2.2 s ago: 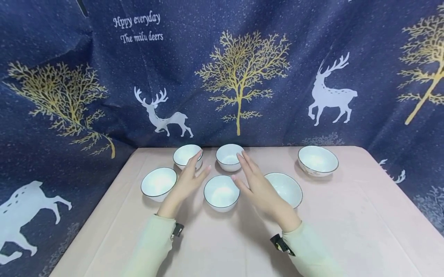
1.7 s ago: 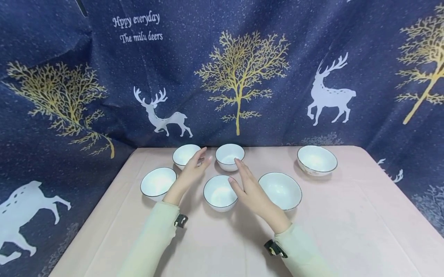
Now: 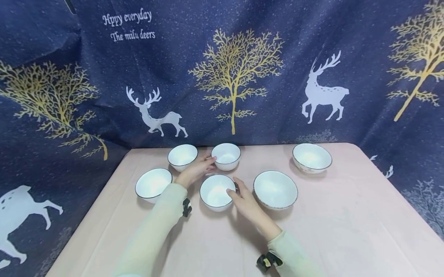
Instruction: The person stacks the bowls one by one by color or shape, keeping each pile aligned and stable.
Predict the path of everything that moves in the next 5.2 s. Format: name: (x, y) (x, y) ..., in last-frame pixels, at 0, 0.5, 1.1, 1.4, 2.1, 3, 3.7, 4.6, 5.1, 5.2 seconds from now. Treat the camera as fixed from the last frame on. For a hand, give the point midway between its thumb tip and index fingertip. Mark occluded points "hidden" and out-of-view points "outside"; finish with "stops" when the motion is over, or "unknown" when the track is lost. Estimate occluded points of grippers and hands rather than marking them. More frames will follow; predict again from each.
small white bowl with dark rim: (226, 156) (226, 156) (226, 156) (226, 156) (225, 157) (218, 154) (216, 167) (215, 181) (216, 186) (216, 186)
left hand: (212, 156) (214, 157) (214, 158) (214, 158) (212, 157) (203, 155) (198, 165) (197, 176) stops

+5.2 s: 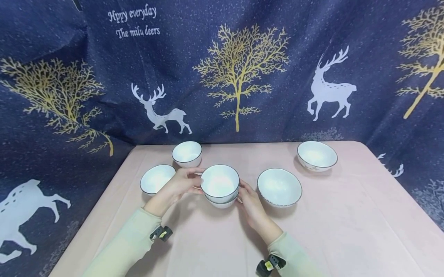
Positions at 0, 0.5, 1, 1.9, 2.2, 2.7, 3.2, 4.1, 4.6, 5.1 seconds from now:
small white bowl with dark rim: (156, 178) (156, 178) (156, 178) (156, 178) (156, 178) (156, 178) (159, 181) (159, 181) (160, 179) (166, 174)
left hand: (203, 176) (205, 179) (205, 180) (191, 171) (167, 164) (134, 169) (139, 179) (142, 184) (142, 183) (149, 178)
right hand: (238, 185) (239, 184) (240, 185) (238, 174) stops

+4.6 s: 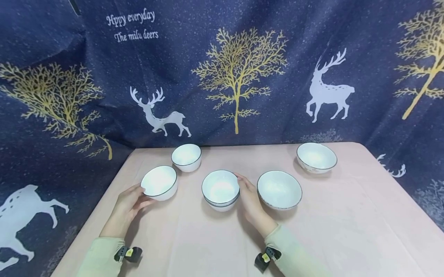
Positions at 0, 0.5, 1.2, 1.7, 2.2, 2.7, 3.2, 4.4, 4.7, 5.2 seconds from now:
small white bowl with dark rim: (160, 183) (165, 178) (179, 169) (194, 165) (205, 167) (214, 174) (216, 178) (220, 183) stops
left hand: (141, 187) (148, 182) (162, 172) (176, 166) (188, 166) (195, 169) (198, 171) (202, 176) (202, 176) (198, 173)

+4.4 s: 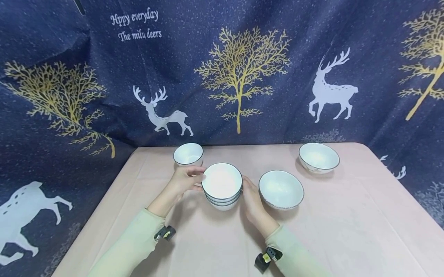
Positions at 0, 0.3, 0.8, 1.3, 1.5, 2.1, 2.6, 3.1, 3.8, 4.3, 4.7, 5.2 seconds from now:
small white bowl with dark rim: (188, 155) (188, 155) (188, 155) (188, 155) (188, 155) (188, 155) (189, 155) (188, 155) (188, 155) (188, 153) (191, 149) (196, 146)
left hand: (204, 174) (204, 174) (200, 172) (183, 159) (172, 154) (169, 157) (176, 158) (174, 159) (174, 158) (175, 156) (177, 153) (179, 150)

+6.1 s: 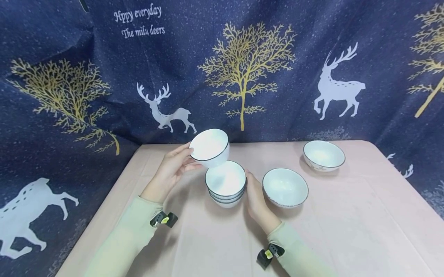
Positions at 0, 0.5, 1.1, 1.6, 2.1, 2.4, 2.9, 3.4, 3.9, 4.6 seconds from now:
small white bowl with dark rim: (210, 148) (214, 154) (219, 162) (220, 168) (222, 172) stops
left hand: (192, 146) (196, 150) (200, 157) (202, 161) (204, 163) stops

